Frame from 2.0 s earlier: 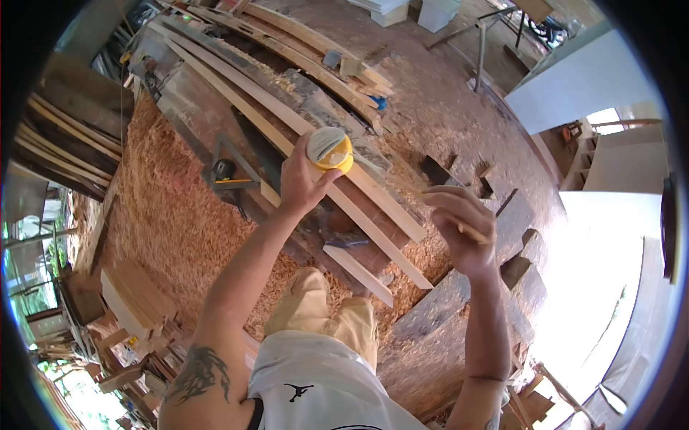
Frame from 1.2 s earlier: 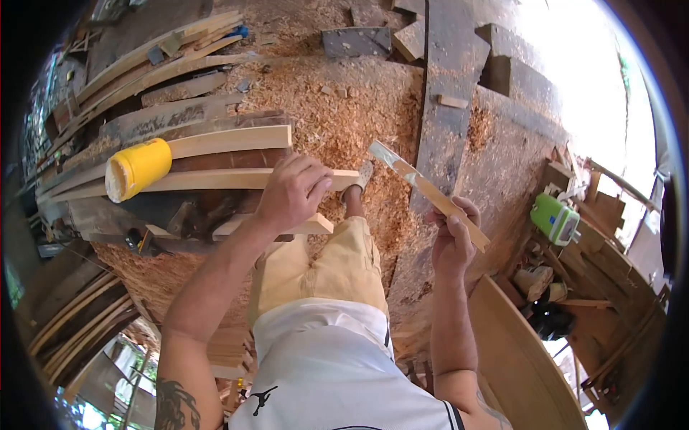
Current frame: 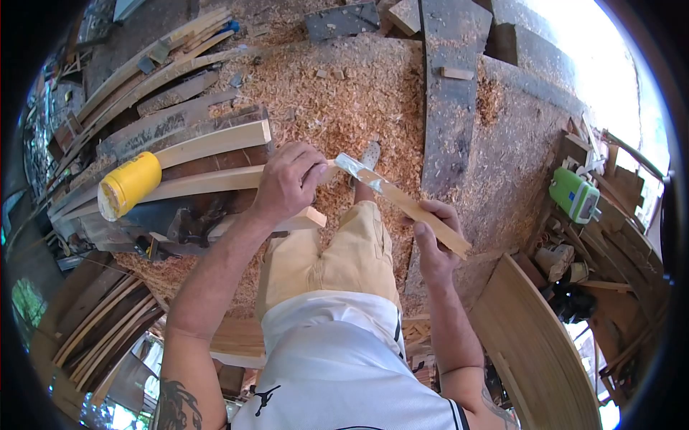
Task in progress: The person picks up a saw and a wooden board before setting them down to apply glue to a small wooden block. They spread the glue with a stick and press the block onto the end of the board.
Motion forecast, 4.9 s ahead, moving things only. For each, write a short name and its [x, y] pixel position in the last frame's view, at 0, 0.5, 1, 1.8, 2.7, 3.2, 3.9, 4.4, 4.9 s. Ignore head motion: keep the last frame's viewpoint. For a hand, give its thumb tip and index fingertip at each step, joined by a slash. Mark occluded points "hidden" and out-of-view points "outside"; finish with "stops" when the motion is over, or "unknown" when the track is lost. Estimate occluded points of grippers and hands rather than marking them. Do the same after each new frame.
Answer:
flat wooden glue stick: [404, 202] [396, 201] [388, 200] [422, 189] [419, 189] [404, 190] [339, 182] [351, 177] [335, 175]
left hand: [323, 167]/[320, 165] [323, 168]/[320, 165] [320, 169]/[317, 161] [320, 188]/[322, 169] [324, 186]/[324, 166] [325, 185]/[323, 163] [318, 186]/[319, 167] stops
right hand: [418, 223]/[425, 203] [409, 222]/[417, 202] [402, 220]/[409, 201] [443, 212]/[449, 195] [440, 213]/[445, 196] [416, 214]/[427, 196] [336, 202]/[346, 181] [347, 194]/[361, 175] [329, 182]/[338, 168]

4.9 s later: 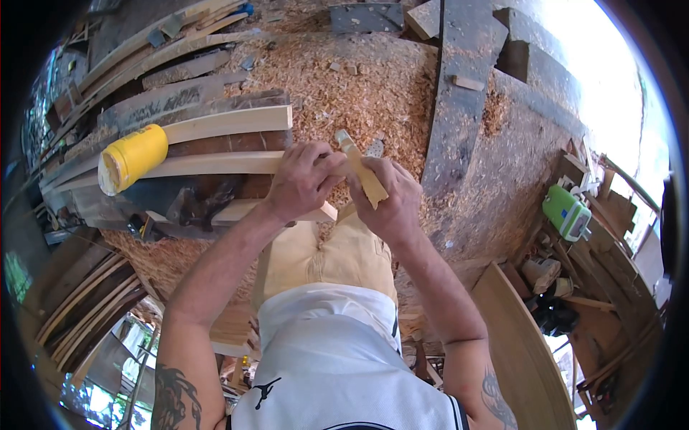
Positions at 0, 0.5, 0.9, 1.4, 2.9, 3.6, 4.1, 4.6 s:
flat wooden glue stick: [362, 170] [373, 168] [358, 166] [382, 159] [414, 175] [417, 173] stops
left hand: [339, 177]/[344, 158] [338, 178]/[342, 156] [337, 178]/[341, 157] [341, 181]/[342, 158] [365, 165]/[361, 154] [351, 166]/[360, 145] [364, 177]/[365, 157] [381, 180]/[393, 147]
right hand: [355, 177]/[366, 164] [367, 176]/[379, 163] [353, 190]/[367, 176] [376, 189]/[399, 176] [428, 199]/[447, 191] [429, 199]/[447, 189] stops

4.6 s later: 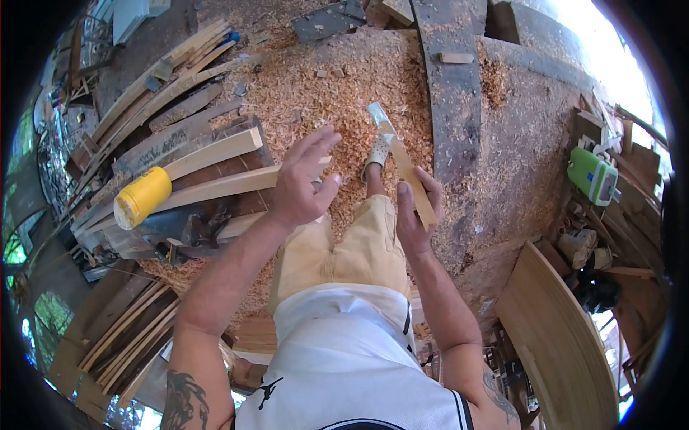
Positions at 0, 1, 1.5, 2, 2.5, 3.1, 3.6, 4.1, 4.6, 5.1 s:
flat wooden glue stick: [403, 162] [404, 163] [403, 162] [407, 143] [112, 268] [119, 224] [126, 212] stops
left hand: [335, 177]/[338, 143] [328, 167]/[325, 165] [337, 161]/[336, 160] [260, 226]/[254, 202] [214, 286]/[202, 277] [160, 292]/[156, 278] [210, 255]/[218, 253] [204, 251]/[215, 248] [197, 247]/[210, 246] [199, 262]/[202, 266]
right hand: [404, 184]/[418, 172] [403, 183]/[420, 169] [404, 183]/[419, 168] [424, 171]/[434, 151] [119, 283]/[104, 265] [123, 236]/[108, 218] [290, 227]/[292, 203] [297, 239]/[302, 217] [310, 243]/[315, 221] [302, 240]/[311, 219]

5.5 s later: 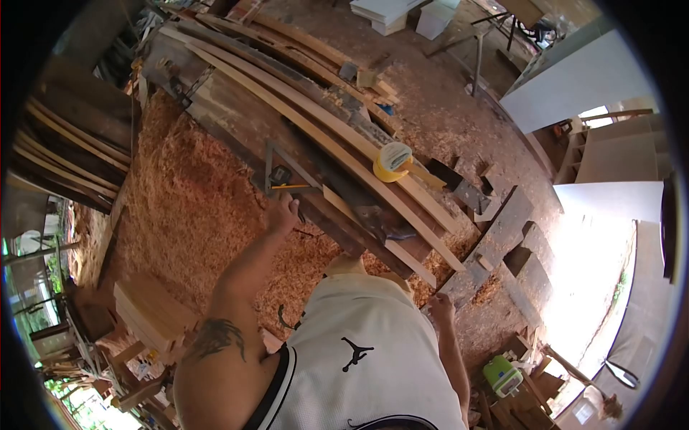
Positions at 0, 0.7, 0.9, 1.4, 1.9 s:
metal triangle square with tape measure and pencil: [285, 174] [288, 171] [288, 173] [280, 190] [268, 261]
left hand: [295, 203]/[292, 199] [289, 194]/[293, 183] [286, 194]/[290, 183] [285, 200]/[276, 187] [274, 272]/[264, 263]
right hand: [432, 299]/[437, 295] [436, 312]/[440, 310] [435, 309]/[440, 306] [420, 282]/[426, 274] [375, 240]/[388, 215]

